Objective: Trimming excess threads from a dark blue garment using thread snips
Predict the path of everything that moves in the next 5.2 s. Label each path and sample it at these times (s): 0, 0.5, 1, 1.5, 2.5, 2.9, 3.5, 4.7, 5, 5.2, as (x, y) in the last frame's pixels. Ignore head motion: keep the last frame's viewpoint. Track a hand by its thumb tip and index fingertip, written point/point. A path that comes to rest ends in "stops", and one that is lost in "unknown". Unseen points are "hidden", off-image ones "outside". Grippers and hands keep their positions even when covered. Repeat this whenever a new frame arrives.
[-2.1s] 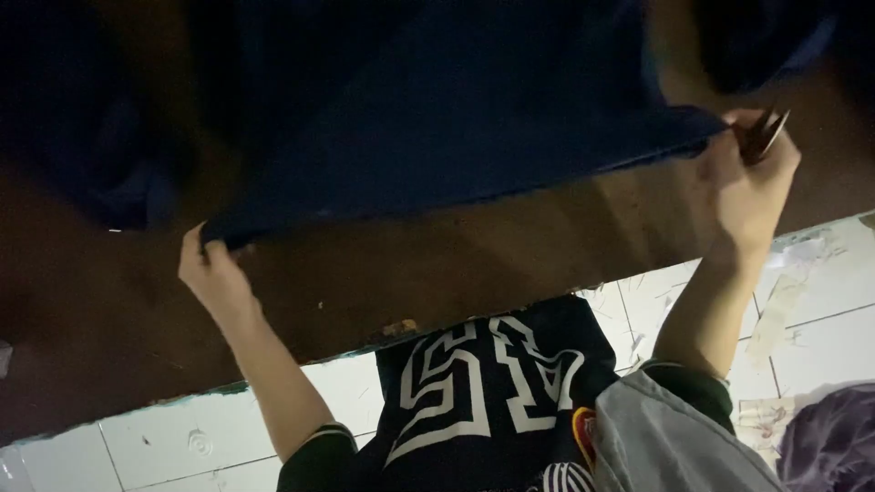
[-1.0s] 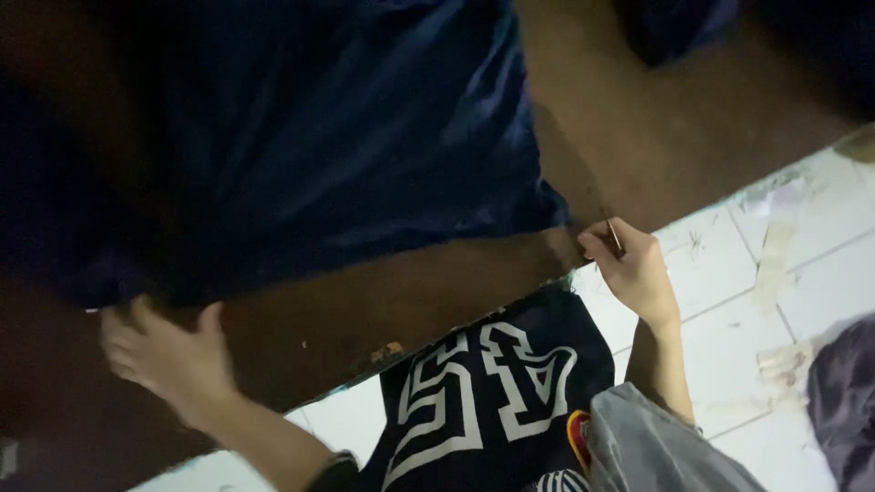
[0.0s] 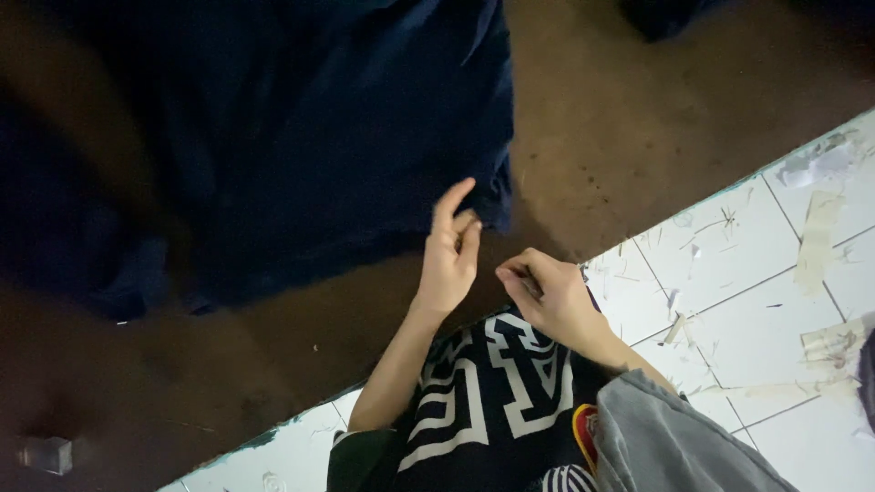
dark blue garment: (321, 116) (315, 114) (304, 126) (304, 133) (308, 134) (304, 137) (306, 137) (299, 136) stops
metal thread snips: (530, 284) (515, 264) (497, 241) (489, 243) (477, 251) (481, 251) (476, 251) (489, 252) stops
left hand: (474, 228)/(470, 182) (450, 219)/(457, 208) (427, 241)/(445, 244) (403, 246)/(426, 257) (413, 266)/(435, 269) (421, 264)/(444, 263) (414, 263)/(437, 264) (405, 266)/(428, 271) (413, 267)/(433, 273) (404, 258)/(424, 266)
right hand: (502, 273)/(501, 274) (471, 320)/(468, 317) (463, 241)/(466, 209) (462, 253)/(476, 218) (463, 255)/(470, 240) (471, 248)/(479, 240) (471, 249)/(474, 245) (482, 263)/(486, 240) (468, 246)/(456, 236) (460, 243)/(451, 244)

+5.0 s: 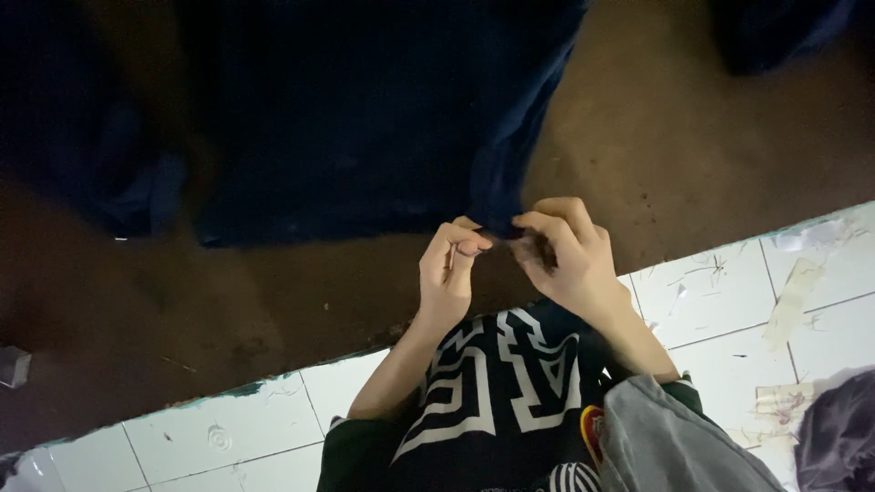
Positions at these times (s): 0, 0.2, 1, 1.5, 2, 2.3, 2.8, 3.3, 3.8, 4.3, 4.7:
metal thread snips: (539, 249) (546, 247) (557, 212) (549, 219) (553, 240) (538, 247) (536, 249) (615, 238) (646, 259) (553, 258) (572, 252)
left hand: (468, 241)/(484, 252) (465, 230)/(480, 242) (485, 265)/(500, 232) (492, 233)/(493, 239) (495, 222)/(496, 223) (500, 228)/(497, 232) (513, 239)/(514, 237) (509, 248)/(513, 246) (609, 354)/(604, 341) (474, 222)/(460, 257) (489, 243)/(489, 213)
right hand: (526, 231)/(520, 219) (520, 227)/(513, 226) (535, 208)/(522, 215) (518, 211)/(517, 232) (537, 251)/(564, 229) (529, 247)/(544, 238) (527, 255)/(535, 244) (590, 240)/(597, 229) (616, 235)/(634, 219) (539, 242)/(531, 240) (533, 247)/(542, 220)

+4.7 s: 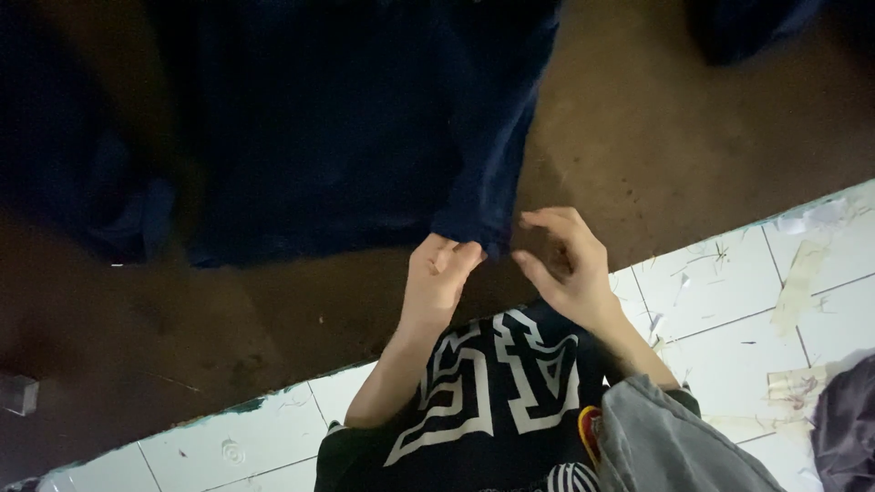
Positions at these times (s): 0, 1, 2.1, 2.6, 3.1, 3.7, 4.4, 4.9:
dark blue garment: (358, 93) (350, 88) (348, 85) (346, 93) (394, 84) (447, 74) (453, 79) (452, 81)
metal thread snips: (555, 254) (526, 261) (599, 224) (647, 183) (527, 218) (429, 248) (462, 266) (467, 269)
left hand: (475, 249)/(473, 219) (472, 244)/(479, 234) (463, 250)/(471, 235) (306, 244)/(271, 219) (289, 255)/(291, 242) (321, 250)/(325, 251) (402, 270)/(401, 276) (410, 258)/(403, 246)
right hand: (517, 251)/(523, 224) (509, 277)/(523, 252) (575, 216)/(583, 211) (602, 187)/(601, 184) unknown

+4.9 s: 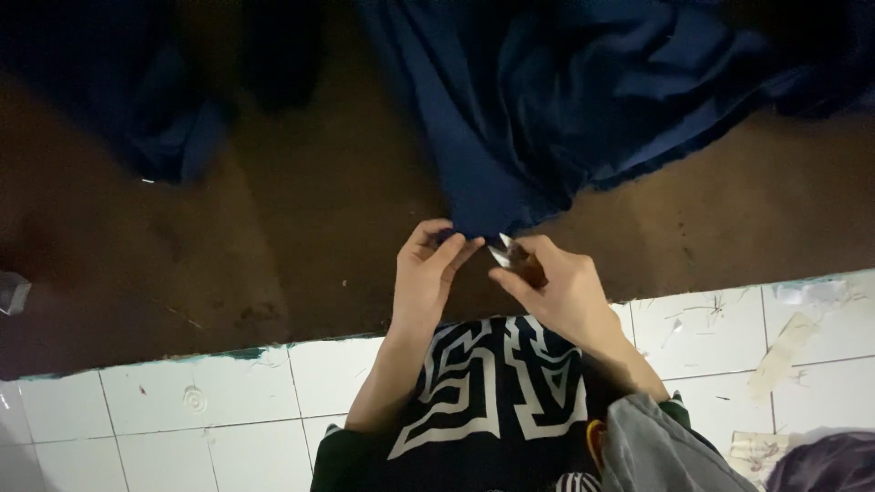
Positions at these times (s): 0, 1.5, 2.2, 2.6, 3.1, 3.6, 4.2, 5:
dark blue garment: (561, 68) (559, 76) (555, 73) (545, 71) (541, 75) (542, 81) (541, 82) (551, 85)
metal thread snips: (517, 261) (498, 288) (640, 319) (569, 284) (502, 275) (516, 260) (519, 263) (512, 234)
left hand: (460, 238)/(455, 224) (450, 243)/(451, 244) (581, 317)/(600, 286) (405, 202)/(390, 189) (458, 264)/(447, 246) (467, 280)/(459, 265) (462, 279)/(461, 275) (484, 290)/(469, 269)
right hand: (498, 271)/(511, 255) (485, 257)/(486, 287) (630, 323)/(617, 318) (538, 287)/(536, 260) (476, 278)/(471, 248) (482, 268)/(480, 260) (487, 269)/(483, 255) (485, 232)/(479, 249)

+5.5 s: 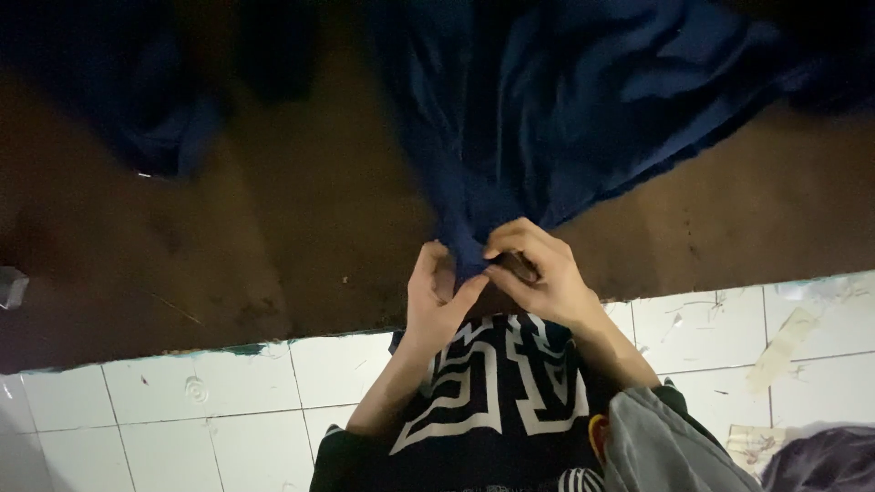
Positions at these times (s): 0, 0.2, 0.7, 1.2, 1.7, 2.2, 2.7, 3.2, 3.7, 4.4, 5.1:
dark blue garment: (554, 79) (545, 78) (549, 78) (560, 66) (515, 79) (521, 88) (502, 99) (496, 114) (494, 111) (512, 109) (523, 111)
metal thread snips: (515, 265) (529, 263) (570, 225) (584, 228) (752, 246) (736, 252) (789, 227) (779, 257) (790, 241) (699, 253) (595, 267)
left hand: (479, 272)/(463, 257) (457, 260)/(454, 259) (461, 263)/(471, 255) (384, 240)/(370, 226) (247, 261)/(244, 238) (259, 253)/(258, 245) (212, 253)/(225, 256) (218, 252)/(238, 236) (254, 270)/(243, 239) (397, 324)/(415, 298) (521, 268)/(525, 248)
right hand: (484, 261)/(483, 252) (496, 253)/(493, 253) (542, 211)/(529, 229) (558, 211)/(547, 212) (737, 233)/(731, 230) (715, 238)/(724, 226) (741, 220)/(744, 204) (794, 213)/(776, 231) (748, 243)/(755, 220) (800, 161)/(831, 144) (563, 276)/(566, 268)

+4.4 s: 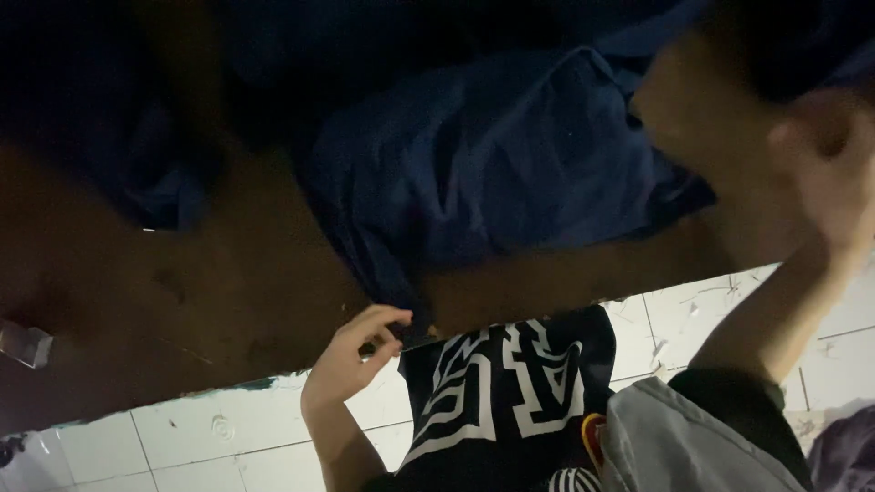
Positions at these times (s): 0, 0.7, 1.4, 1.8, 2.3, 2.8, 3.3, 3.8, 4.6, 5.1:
metal thread snips: (676, 243) (572, 268) (590, 281) (587, 272) (608, 271) (611, 259) (612, 267) (606, 241) (612, 311) (563, 298)
left hand: (395, 344)/(410, 317) (503, 277)/(505, 257) (483, 256)/(500, 266) (474, 257)/(483, 247) (471, 258)/(483, 244) (518, 283)/(517, 271) (523, 281)/(544, 282) (544, 288)/(542, 279) (527, 286)/(511, 292) (508, 294)/(513, 285)
right hand: (769, 142)/(797, 121) (542, 280)/(546, 273) (542, 288)/(544, 280) (566, 277)/(556, 251) (576, 263)/(565, 258) (581, 245)/(575, 268) (574, 261)/(545, 255) (574, 248)/(556, 259) (562, 287)/(576, 276) (525, 288)/(557, 279)

